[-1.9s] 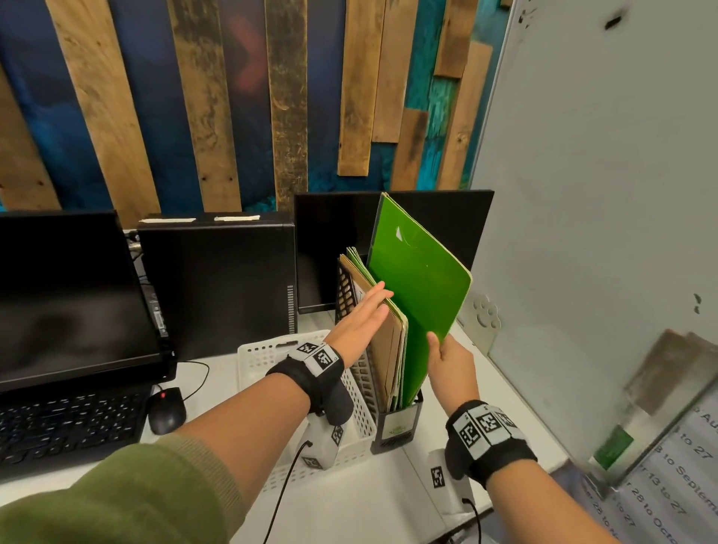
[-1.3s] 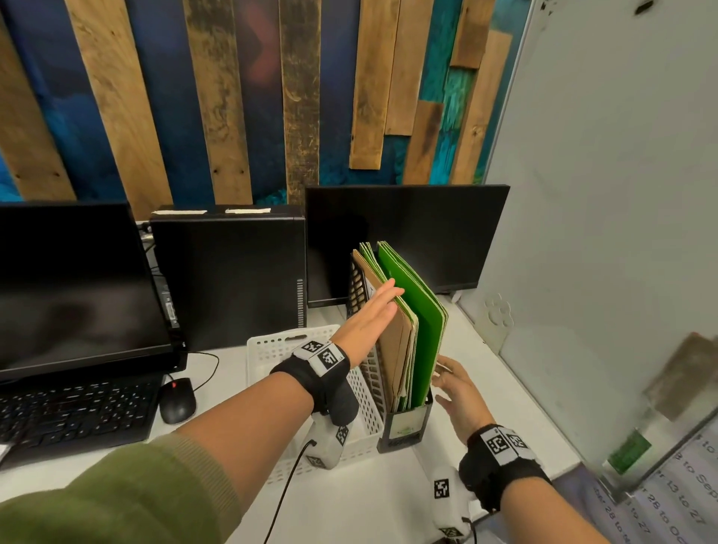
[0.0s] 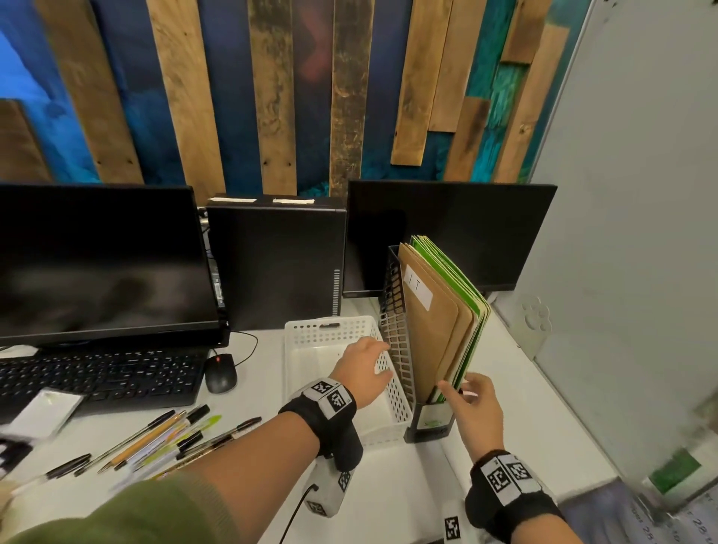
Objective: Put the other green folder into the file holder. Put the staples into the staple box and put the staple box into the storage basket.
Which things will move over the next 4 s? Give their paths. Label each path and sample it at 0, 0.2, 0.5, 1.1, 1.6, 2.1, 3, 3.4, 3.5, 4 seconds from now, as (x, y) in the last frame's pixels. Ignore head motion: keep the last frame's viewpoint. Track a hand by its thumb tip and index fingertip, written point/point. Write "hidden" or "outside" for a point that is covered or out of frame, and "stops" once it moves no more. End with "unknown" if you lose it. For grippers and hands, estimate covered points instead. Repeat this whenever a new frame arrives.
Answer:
left hand: (390, 365)/(389, 340) (368, 374)/(368, 352) (321, 378)/(325, 369) (154, 431)/(161, 430) (44, 479)/(55, 478) (21, 504)/(35, 498) outside/(72, 529) (53, 539)/(62, 519) (49, 534)/(62, 516) outside/(7, 506)
right hand: (443, 379)/(460, 376) (438, 392)/(445, 414) (386, 385)/(387, 401) (262, 416)/(255, 421) (164, 461)/(155, 466) (105, 505)/(93, 518) (117, 506)/(112, 509) (115, 500)/(95, 513) (112, 499)/(96, 513) (62, 496)/(51, 505)

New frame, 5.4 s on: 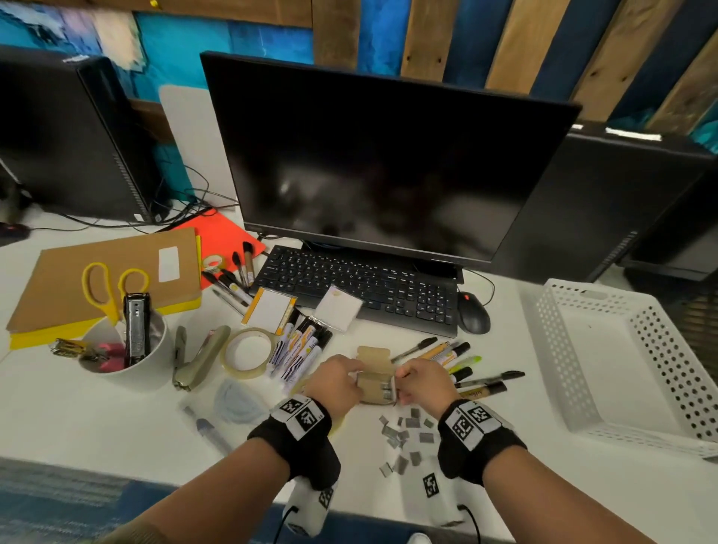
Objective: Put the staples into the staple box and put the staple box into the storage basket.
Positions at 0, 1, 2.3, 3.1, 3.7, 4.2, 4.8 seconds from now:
left hand: (358, 387)/(365, 364) (388, 410)/(389, 411) (366, 379)/(369, 386) (393, 423)/(395, 415) (382, 397)/(383, 393) (389, 401)/(397, 399) (395, 432)/(402, 431)
right hand: (401, 381)/(395, 382) (415, 409)/(411, 406) (417, 405)/(412, 403) (415, 401)/(406, 407) (413, 384)/(406, 390) (432, 409)/(418, 410) (420, 403)/(416, 413)

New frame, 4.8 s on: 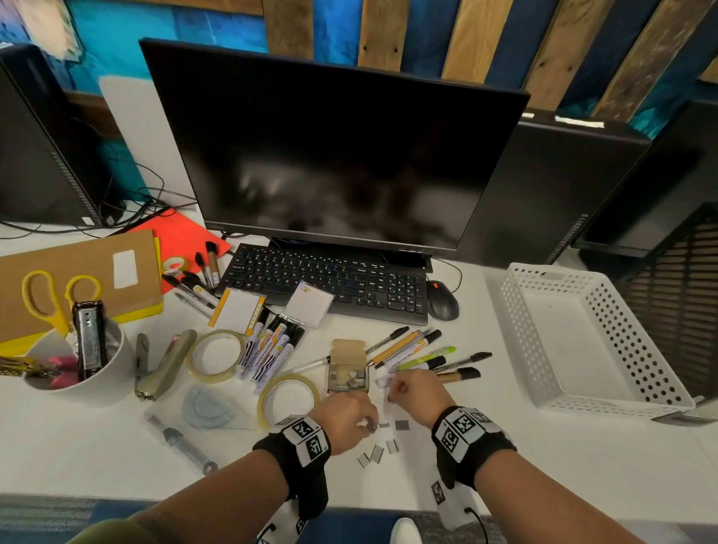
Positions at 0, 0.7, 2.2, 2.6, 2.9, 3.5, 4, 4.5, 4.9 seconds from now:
left hand: (372, 422)/(378, 421) (347, 374)/(352, 366) (342, 372)/(348, 378) (349, 386)/(352, 377) (349, 385)/(353, 373) (367, 461)/(374, 443) (369, 449)/(373, 438) (355, 385)/(357, 377) (381, 444)/(383, 424)
right hand: (395, 392)/(391, 402) (384, 379)/(381, 386) (400, 402)/(395, 412) (373, 370)/(368, 378) (388, 375)/(385, 382) (390, 408)/(382, 415) (377, 379)/(366, 376) (401, 406)/(395, 409) (391, 446)/(396, 443)

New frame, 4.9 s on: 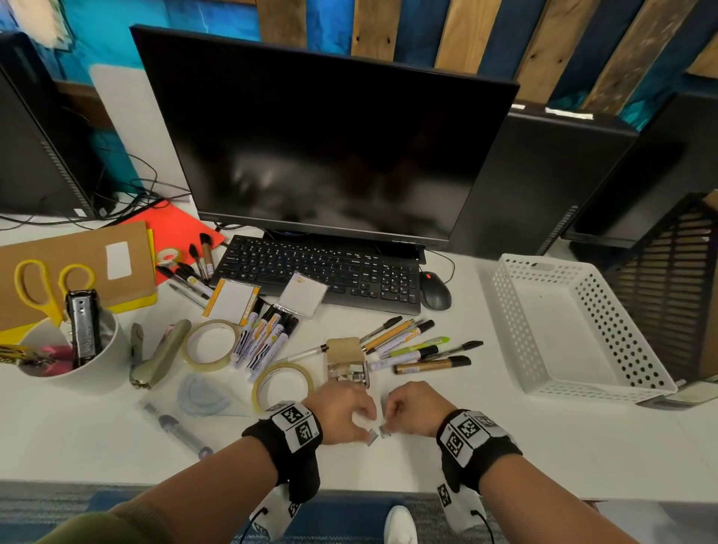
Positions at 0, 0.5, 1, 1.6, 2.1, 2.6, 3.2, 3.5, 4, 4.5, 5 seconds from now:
small cardboard staple box: (347, 365) (345, 364) (345, 366) (347, 370) (346, 382) (349, 381) (341, 380) (348, 372) (408, 339) (553, 327) (561, 368)
clear yellowish tape roll: (283, 389) (283, 389) (283, 389) (283, 389) (283, 389) (283, 389) (281, 382) (284, 376) (374, 326) (527, 308) (591, 307)
left hand: (374, 429)/(376, 410) (372, 432)/(380, 419) (360, 421)/(366, 425) (342, 375)/(339, 365) (335, 390)/(328, 346) (334, 387)/(337, 353) (322, 395)/(304, 391) (308, 396)/(300, 390) (367, 341)/(371, 329) (478, 333)/(482, 330) (543, 323)/(545, 316)
right hand: (383, 430)/(388, 427) (375, 369)/(382, 379) (371, 371)/(367, 368) (361, 359)/(361, 343) (354, 360)/(353, 357) (357, 385)/(360, 375) (349, 397)/(353, 385) (356, 386)/(360, 377) (409, 352)/(419, 346) (552, 343)/(562, 334) (571, 373)/(578, 366)

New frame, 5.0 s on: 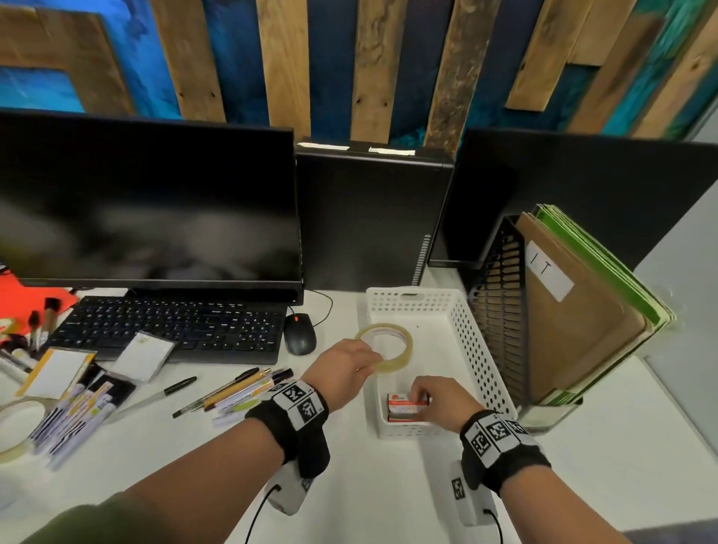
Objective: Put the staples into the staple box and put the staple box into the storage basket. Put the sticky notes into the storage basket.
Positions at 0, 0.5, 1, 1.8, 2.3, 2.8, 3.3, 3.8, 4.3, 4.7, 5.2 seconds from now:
clear yellowish tape roll: (384, 347) (409, 362) (402, 377) stops
white sticky note pack: (142, 357) (142, 357) (142, 357) (142, 357) (142, 357) (142, 357) (133, 355) (157, 364) (178, 351) (217, 347) (301, 336)
orange sticky note pack: (56, 374) (56, 374) (56, 374) (56, 374) (56, 374) (56, 374) (65, 371) (71, 352) (131, 348) (193, 344) (281, 334)
left hand: (372, 363)/(381, 354) (399, 370)/(399, 373) (397, 386)/(398, 387) (287, 369)/(292, 365) (138, 390)/(137, 370) (69, 370)/(54, 351) (60, 379)/(22, 347) (44, 348)/(45, 341) (123, 350)/(122, 334) (195, 350)/(191, 328) (285, 343)/(284, 322)
right hand: (415, 412)/(414, 405) (433, 382)/(432, 352) (425, 390)/(417, 385) (333, 361)/(329, 360) (206, 405)/(198, 407) (131, 382)/(140, 354) (129, 369)/(148, 338) (168, 355)/(172, 348) (183, 356)/(188, 343) (229, 351)/(237, 345) (316, 349)/(321, 329)

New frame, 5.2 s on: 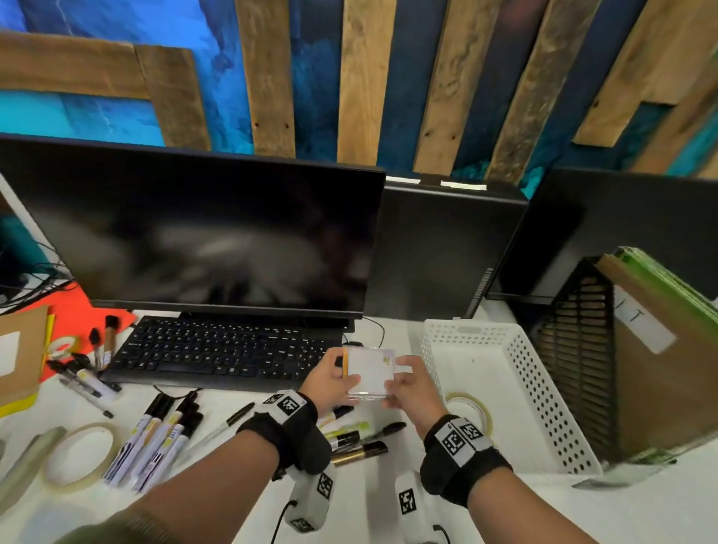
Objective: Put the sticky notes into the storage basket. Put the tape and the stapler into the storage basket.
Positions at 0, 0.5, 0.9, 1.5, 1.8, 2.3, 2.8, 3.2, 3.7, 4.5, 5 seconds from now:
cream tape roll: (81, 455) (81, 455) (81, 455) (81, 455) (81, 455) (81, 455) (81, 455) (81, 455) (81, 455) (108, 453) (189, 406)
white sticky note pack: (370, 371) (463, 350) (472, 367) (450, 371) (452, 370) (450, 373) stops
orange sticky note pack: (349, 368) (443, 348) (454, 369) (436, 371) hidden hidden hidden hidden hidden hidden hidden
grey-beige stapler: (27, 468) (27, 468) (27, 468) (27, 468) (27, 468) (27, 468) (27, 468) (27, 468) (27, 468) (58, 440) (114, 394)
left hand: (355, 379)/(352, 355) (429, 397)/(427, 368) (451, 421)/(445, 380) (452, 425)/(446, 381) (452, 425)/(445, 380) (387, 390)/(385, 382) (228, 429)/(219, 404) (116, 451)/(105, 427) (30, 486)/(30, 436) (55, 455)/(46, 447) (117, 402)/(106, 395)
right hand: (387, 387)/(391, 365) (477, 364)/(486, 351) (483, 372)/(486, 363) (473, 383)/(470, 378) (470, 379)/(472, 374) (428, 346)/(421, 352) (302, 425)/(292, 428) (206, 465)/(199, 461) (116, 478)/(100, 461) (123, 452)/(114, 455) (193, 416)/(188, 414)

